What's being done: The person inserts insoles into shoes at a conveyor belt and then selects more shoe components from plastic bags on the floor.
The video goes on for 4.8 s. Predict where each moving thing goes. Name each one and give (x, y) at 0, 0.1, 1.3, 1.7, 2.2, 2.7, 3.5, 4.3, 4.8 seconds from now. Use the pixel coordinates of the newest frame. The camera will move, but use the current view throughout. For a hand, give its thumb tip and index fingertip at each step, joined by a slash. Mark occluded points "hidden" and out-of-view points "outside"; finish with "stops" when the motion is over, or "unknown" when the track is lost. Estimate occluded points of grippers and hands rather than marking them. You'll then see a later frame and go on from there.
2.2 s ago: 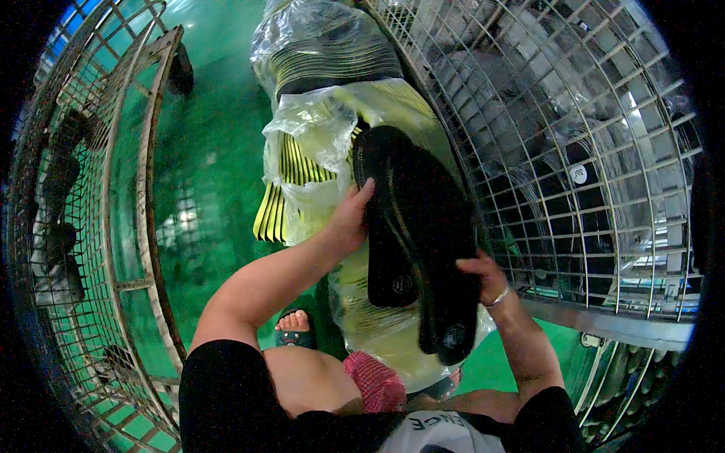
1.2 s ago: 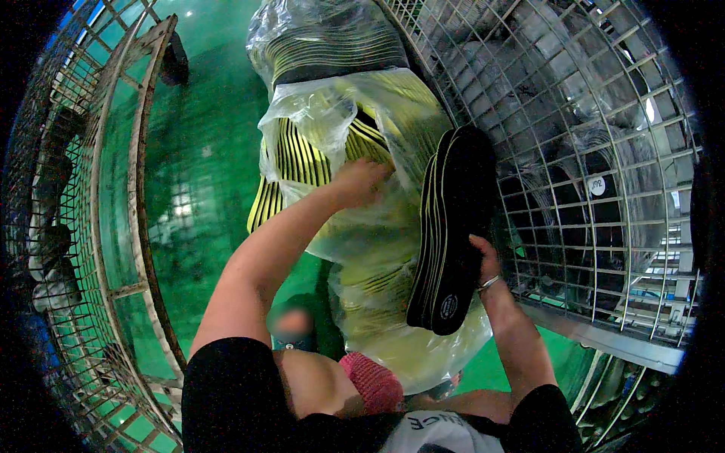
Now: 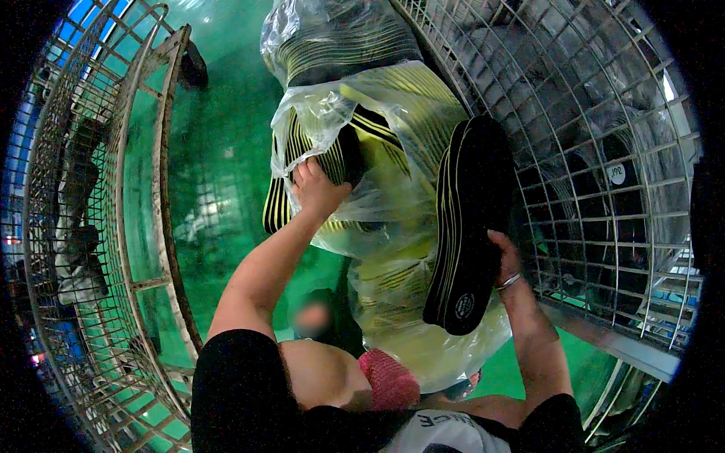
stack of black and yellow insoles: (471, 223) (472, 222) (467, 227) (469, 225) (469, 227) (469, 225) (464, 226) (411, 248) (480, 235)
stack of black and yellow insoles: (324, 152) (328, 147) (345, 168) (345, 168) (345, 168) (345, 168) (314, 142) (335, 151) (375, 125)
left hand: (346, 188)/(311, 155) (345, 187)/(312, 155) (374, 247)/(392, 242) (371, 204)/(380, 195) (369, 193)/(343, 162) (384, 188)/(345, 158) (316, 161)/(285, 136) (314, 149)/(317, 142) (313, 171)/(336, 127)
right hand: (491, 232)/(476, 229) (489, 233)/(476, 229) (488, 234)/(474, 229) (488, 232)/(478, 230) (491, 233)/(479, 231) (490, 232)/(479, 232) (477, 234)/(466, 232) (427, 256)/(431, 230) (507, 248)/(497, 244)

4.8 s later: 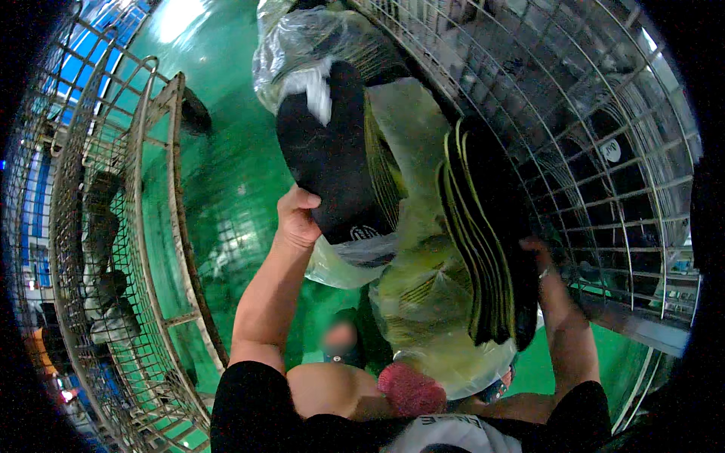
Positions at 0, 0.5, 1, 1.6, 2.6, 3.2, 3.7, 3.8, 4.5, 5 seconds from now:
stack of black and yellow insoles: (489, 236) (480, 222) (496, 372) hidden hidden hidden outside outside outside outside
stack of black and yellow insoles: (338, 164) (351, 134) (346, 419) hidden hidden (334, 370) (410, 81) (409, 109) (427, 117) (427, 117)
left hand: (312, 203)/(329, 158) (275, 211)/(304, 177) (344, 420)/(360, 367) unknown
right hand: (518, 244)/(508, 242) (514, 248)/(503, 233) (516, 398)/(500, 376) unknown

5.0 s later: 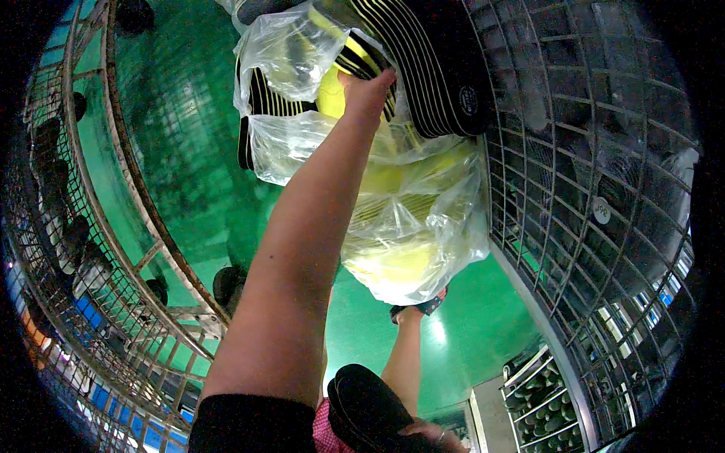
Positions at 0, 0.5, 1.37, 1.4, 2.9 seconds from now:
stack of black and yellow insoles: (373, 416) (373, 416) (381, 417) (382, 416) (388, 419)
left hand: (391, 77)/(356, 69) (378, 110)/(372, 101) (359, 127)/(314, 102) (363, 127)/(318, 102) (290, 101)/(277, 90)

